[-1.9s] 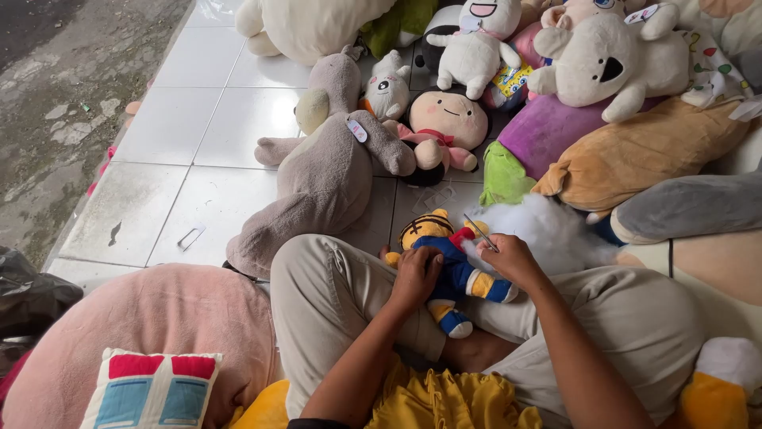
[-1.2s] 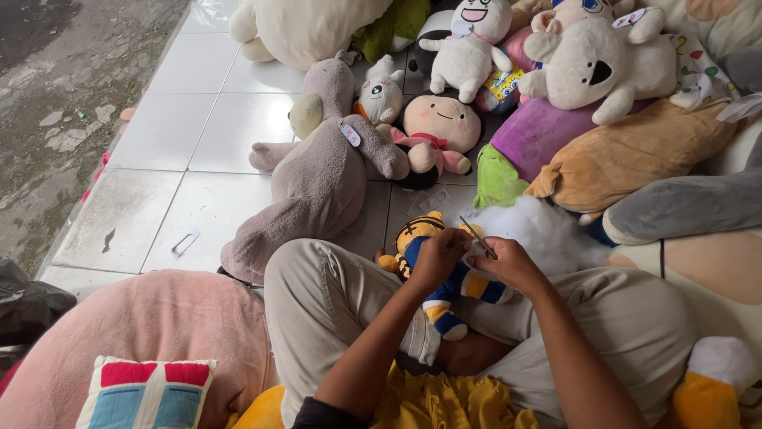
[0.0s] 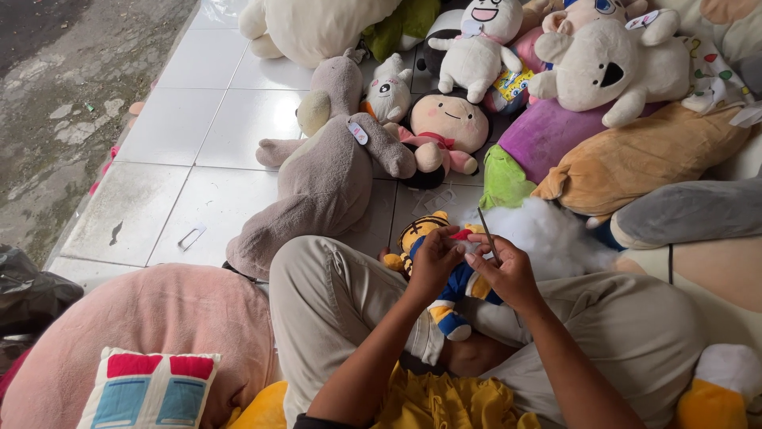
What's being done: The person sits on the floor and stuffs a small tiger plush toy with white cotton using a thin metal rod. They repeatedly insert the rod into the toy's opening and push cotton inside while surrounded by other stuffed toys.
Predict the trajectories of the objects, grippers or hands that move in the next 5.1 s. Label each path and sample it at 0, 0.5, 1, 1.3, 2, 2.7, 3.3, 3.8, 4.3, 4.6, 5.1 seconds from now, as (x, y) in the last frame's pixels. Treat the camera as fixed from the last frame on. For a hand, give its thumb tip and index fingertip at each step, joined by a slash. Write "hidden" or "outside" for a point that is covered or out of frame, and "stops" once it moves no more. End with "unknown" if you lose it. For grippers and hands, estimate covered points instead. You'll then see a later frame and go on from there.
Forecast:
small tiger plush in blue outfit: (450, 269) (450, 269) (450, 269) (450, 269) (450, 269) (450, 269) (450, 269) (450, 269) (450, 269) (450, 269) (433, 260)
thin metal rod: (493, 247) (485, 249) (490, 251) (488, 252) (485, 250) (485, 254) (484, 255) (480, 256) (484, 259) (490, 252) (481, 263)
small tuft of white cotton: (466, 247) (467, 253) (465, 253) (464, 256) (472, 262) (461, 259) (462, 263) (461, 262) (461, 271) (470, 260) (471, 257)
left hand: (462, 248)/(458, 229) (465, 249)/(469, 259) (462, 249)/(467, 253) (460, 255)/(466, 256) (467, 259)/(468, 266) (457, 261)/(465, 262) (461, 258)/(462, 264) (461, 258)/(461, 261) (467, 269)/(467, 278) (454, 255)/(445, 257) (446, 259)/(442, 260)
right hand: (469, 256)/(471, 238) (474, 253)/(472, 251) (472, 258)/(468, 251) (467, 259)/(462, 245) (470, 261)/(472, 258) (467, 264)/(461, 249) (468, 259)/(468, 255) (467, 261)/(464, 260) (466, 271)/(461, 264) (471, 258)/(468, 256) (474, 262)/(476, 260)

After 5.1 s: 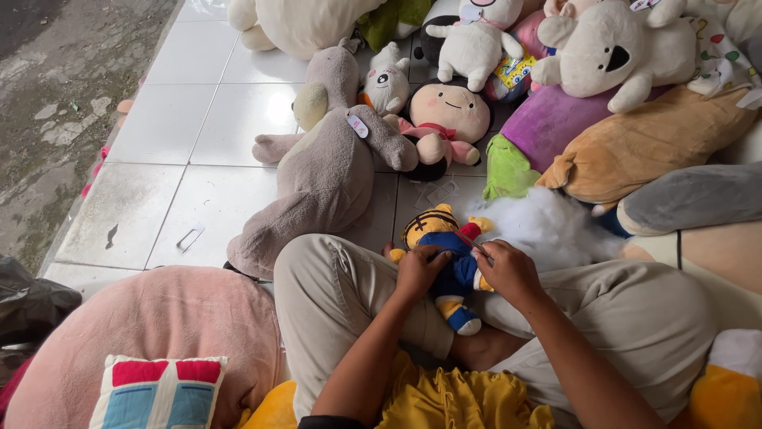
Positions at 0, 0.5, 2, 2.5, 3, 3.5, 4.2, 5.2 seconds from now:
thin metal rod: (486, 255) (460, 254) (491, 253) (480, 264) (480, 258) (482, 267) (475, 268) (474, 264)
right hand: (478, 254)/(480, 252) (461, 260)/(461, 256) (477, 249)/(470, 248) (465, 263)/(453, 255) (463, 257)/(463, 244) (465, 263)/(465, 265) (459, 260)/(459, 264) (461, 258)/(460, 264)

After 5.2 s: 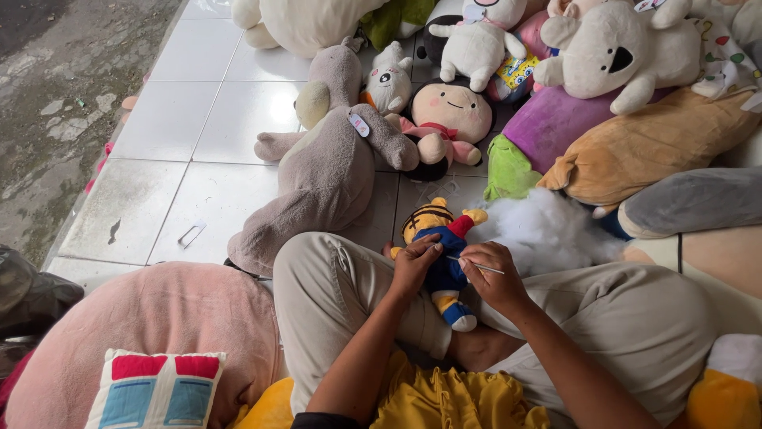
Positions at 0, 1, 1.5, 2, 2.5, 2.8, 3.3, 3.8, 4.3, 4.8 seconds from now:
thin metal rod: (475, 265) (480, 266) (578, 254) (560, 233) (568, 259) (568, 258) (539, 237) (526, 234) (559, 226) (499, 248)
small tuft of white cotton: hidden hidden hidden hidden hidden (528, 230) (521, 231) (519, 238) (484, 227) (463, 267)
left hand: (441, 245)/(443, 246) (444, 246)/(446, 248) (449, 250)/(447, 249) (450, 255)/(448, 251) (501, 249)/(503, 227) (523, 232)/(529, 223) (520, 238)/(524, 220) (517, 235)/(521, 231) (489, 226)/(493, 226) (462, 264)/(467, 258)
right hand: (462, 258)/(461, 264) (465, 261)/(466, 264) (561, 237)/(562, 227) (545, 242)/(542, 233) (535, 235)/(533, 228) (534, 231)/(531, 224) (522, 237)/(520, 241) (513, 243)/(511, 239) (563, 230)/(562, 231) (494, 257)/(490, 235)

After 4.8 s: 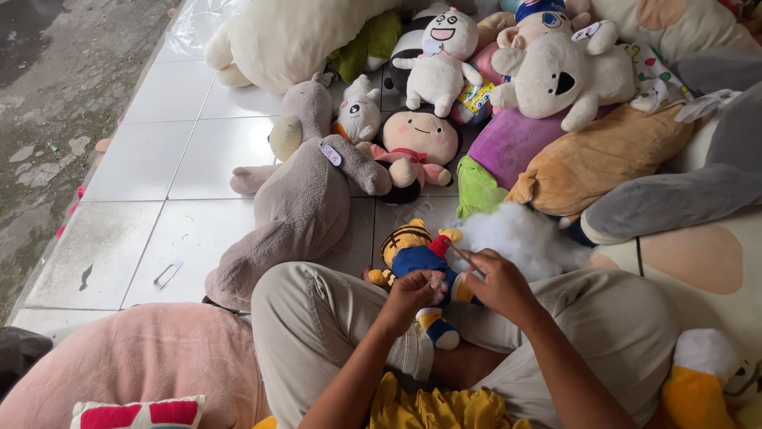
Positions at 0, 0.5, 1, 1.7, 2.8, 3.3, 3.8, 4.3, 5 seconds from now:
small tiger plush in blue outfit: (425, 268) (425, 268) (425, 268) (425, 268) (427, 283) (427, 284) (429, 277) stops
thin metal rod: (469, 263) (457, 280) (469, 262) (473, 259) (439, 265) (430, 279) (507, 255) (480, 261) (480, 264)
small tuft of white cotton: (438, 285) (441, 285) (453, 265) (449, 267) hidden hidden hidden hidden hidden
left hand: (437, 282)/(442, 276) (441, 284)/(440, 274) (453, 266)/(453, 262) (449, 268)/(452, 270) (425, 269)/(427, 271) (431, 271)/(434, 270) (425, 267)/(424, 262) (420, 264)/(421, 264) (419, 263)/(419, 261)
right hand: (466, 273)/(460, 251) (444, 288)/(444, 283) (460, 265)/(460, 263) (451, 269)/(449, 261) (442, 274)/(442, 271) (445, 286)/(443, 279) (502, 244)/(478, 246) (485, 251)/(471, 262) (474, 254)/(463, 261)

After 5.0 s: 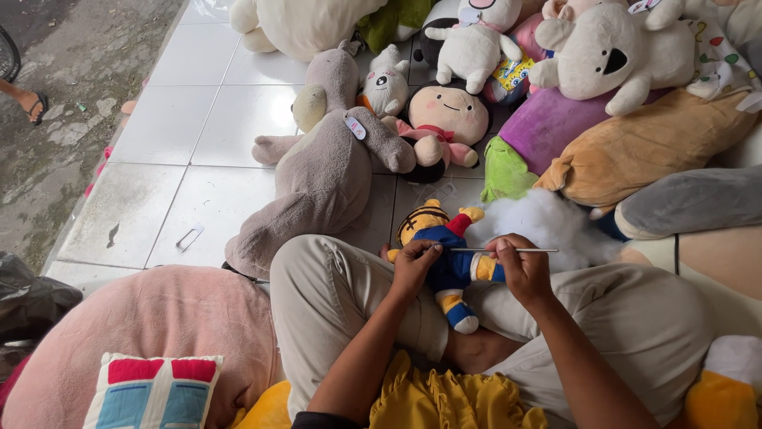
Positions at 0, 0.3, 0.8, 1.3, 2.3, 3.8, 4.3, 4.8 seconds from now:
thin metal rod: (504, 250) (501, 255) (480, 255) (504, 261) (495, 255) (480, 264) (504, 257) (487, 257)
right hand: (499, 240)/(486, 247) (502, 244)/(486, 255) (467, 251)/(463, 247) (507, 251)/(490, 261) (488, 249)/(477, 249) (463, 258)/(458, 261) (505, 247)/(496, 258) (476, 245)/(474, 258)

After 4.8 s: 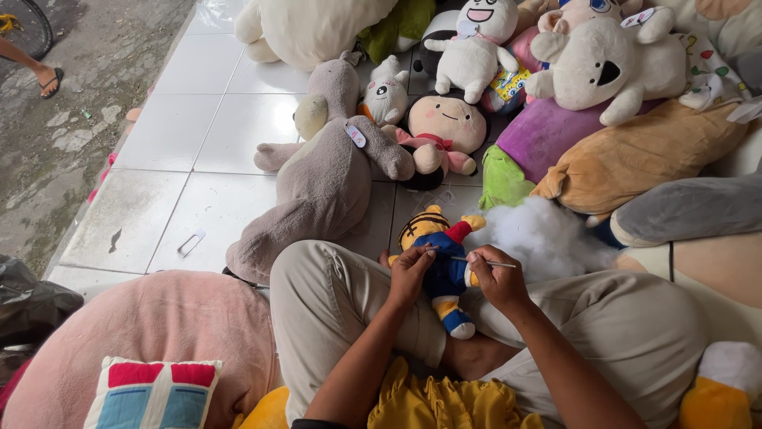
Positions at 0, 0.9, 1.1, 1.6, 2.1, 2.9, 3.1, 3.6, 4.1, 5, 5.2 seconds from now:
thin metal rod: (485, 262) (565, 274) (544, 280) (571, 279) (561, 273) (529, 278) (531, 281) (536, 244) (523, 243) (543, 241) (518, 260)
small tuft of white cotton: hidden hidden hidden hidden hidden (504, 243) (505, 245) (478, 237) (494, 244) (474, 241) (485, 246)
left hand: (435, 252)/(438, 251) (444, 258)/(445, 254) (447, 260)/(446, 253) (466, 260)/(462, 246) (497, 252)/(498, 245) (506, 253)/(506, 234) (498, 245)/(501, 240) (483, 233)/(485, 239) (489, 241)/(490, 248) (480, 243)/(485, 239) (485, 248)/(483, 237)
right hand: (473, 250)/(471, 263) (564, 234)/(561, 232) (532, 242)/(542, 234) (554, 243)/(552, 237) (542, 234)/(540, 224) (499, 256)/(503, 233) (495, 254)/(502, 232) (519, 247)/(525, 219) (510, 243)/(508, 240) (536, 235)/(538, 209) (488, 258)/(489, 233)

